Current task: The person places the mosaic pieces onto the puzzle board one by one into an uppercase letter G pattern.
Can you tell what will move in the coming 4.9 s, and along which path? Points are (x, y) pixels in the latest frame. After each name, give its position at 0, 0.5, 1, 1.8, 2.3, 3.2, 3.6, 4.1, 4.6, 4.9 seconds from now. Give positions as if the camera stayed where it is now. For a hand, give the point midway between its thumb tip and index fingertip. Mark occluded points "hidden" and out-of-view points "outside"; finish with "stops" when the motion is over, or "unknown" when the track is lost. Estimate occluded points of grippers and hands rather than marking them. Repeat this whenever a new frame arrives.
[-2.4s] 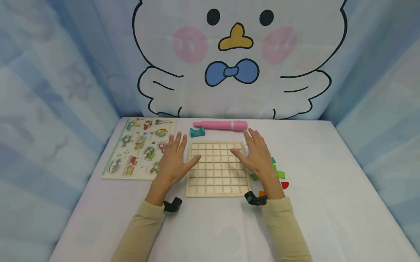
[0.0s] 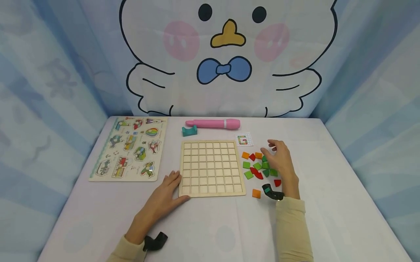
dark green quarter-circle tile: (264, 159) (264, 159) (265, 158) (266, 158) (265, 155) (254, 149) (242, 145) (225, 146) (210, 146) (201, 148)
right hand: (266, 145) (266, 153) (265, 157) (266, 157) (266, 153) (255, 147) (243, 144) (227, 145) (211, 145) (203, 146)

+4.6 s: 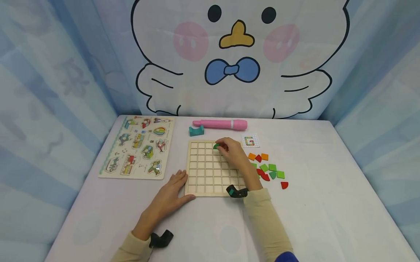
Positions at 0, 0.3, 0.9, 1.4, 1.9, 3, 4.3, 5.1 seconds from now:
dark green quarter-circle tile: (216, 146) (208, 147) (203, 151) stops
right hand: (218, 145) (210, 146) (205, 149) (203, 150) (203, 151) (208, 149) (232, 145) (250, 153)

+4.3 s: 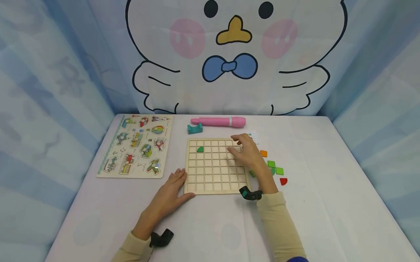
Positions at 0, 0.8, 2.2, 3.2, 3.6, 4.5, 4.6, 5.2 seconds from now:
light green square tile: (252, 163) (252, 163) (251, 159) (232, 147) (223, 147) (209, 149) stops
right hand: (230, 143) (248, 150) (252, 159) (234, 146) (225, 146) (211, 147) stops

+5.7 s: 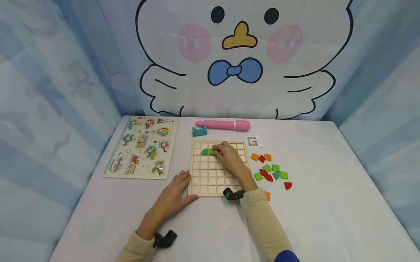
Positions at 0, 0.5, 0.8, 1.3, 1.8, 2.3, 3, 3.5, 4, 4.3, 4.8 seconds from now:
right hand: (214, 149) (215, 148) (216, 147) (225, 147) (236, 149) (246, 151) (260, 153) (269, 160) (275, 165) (275, 164) (278, 160)

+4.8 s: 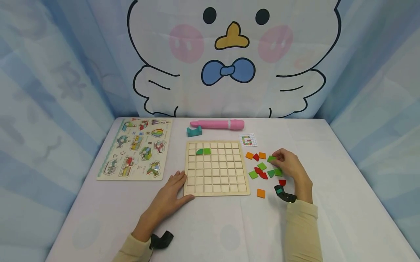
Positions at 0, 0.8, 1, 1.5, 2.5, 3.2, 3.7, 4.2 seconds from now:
light green square tile: (272, 159) (262, 152) (258, 150) (245, 148) (222, 148) (215, 151) stops
right hand: (272, 158) (263, 150) (259, 149) (247, 148) (225, 147) (217, 149) stops

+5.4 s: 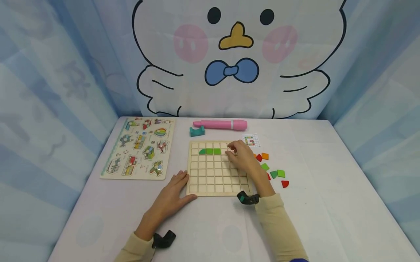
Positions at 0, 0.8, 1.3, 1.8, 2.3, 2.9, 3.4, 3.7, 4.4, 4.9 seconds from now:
light green square tile: (217, 151) (217, 151) (217, 151) (217, 151) (217, 151) (214, 151) (206, 155) (202, 156) stops
right hand: (228, 149) (237, 150) (226, 149) (218, 149) (217, 150) (216, 149) (208, 153) stops

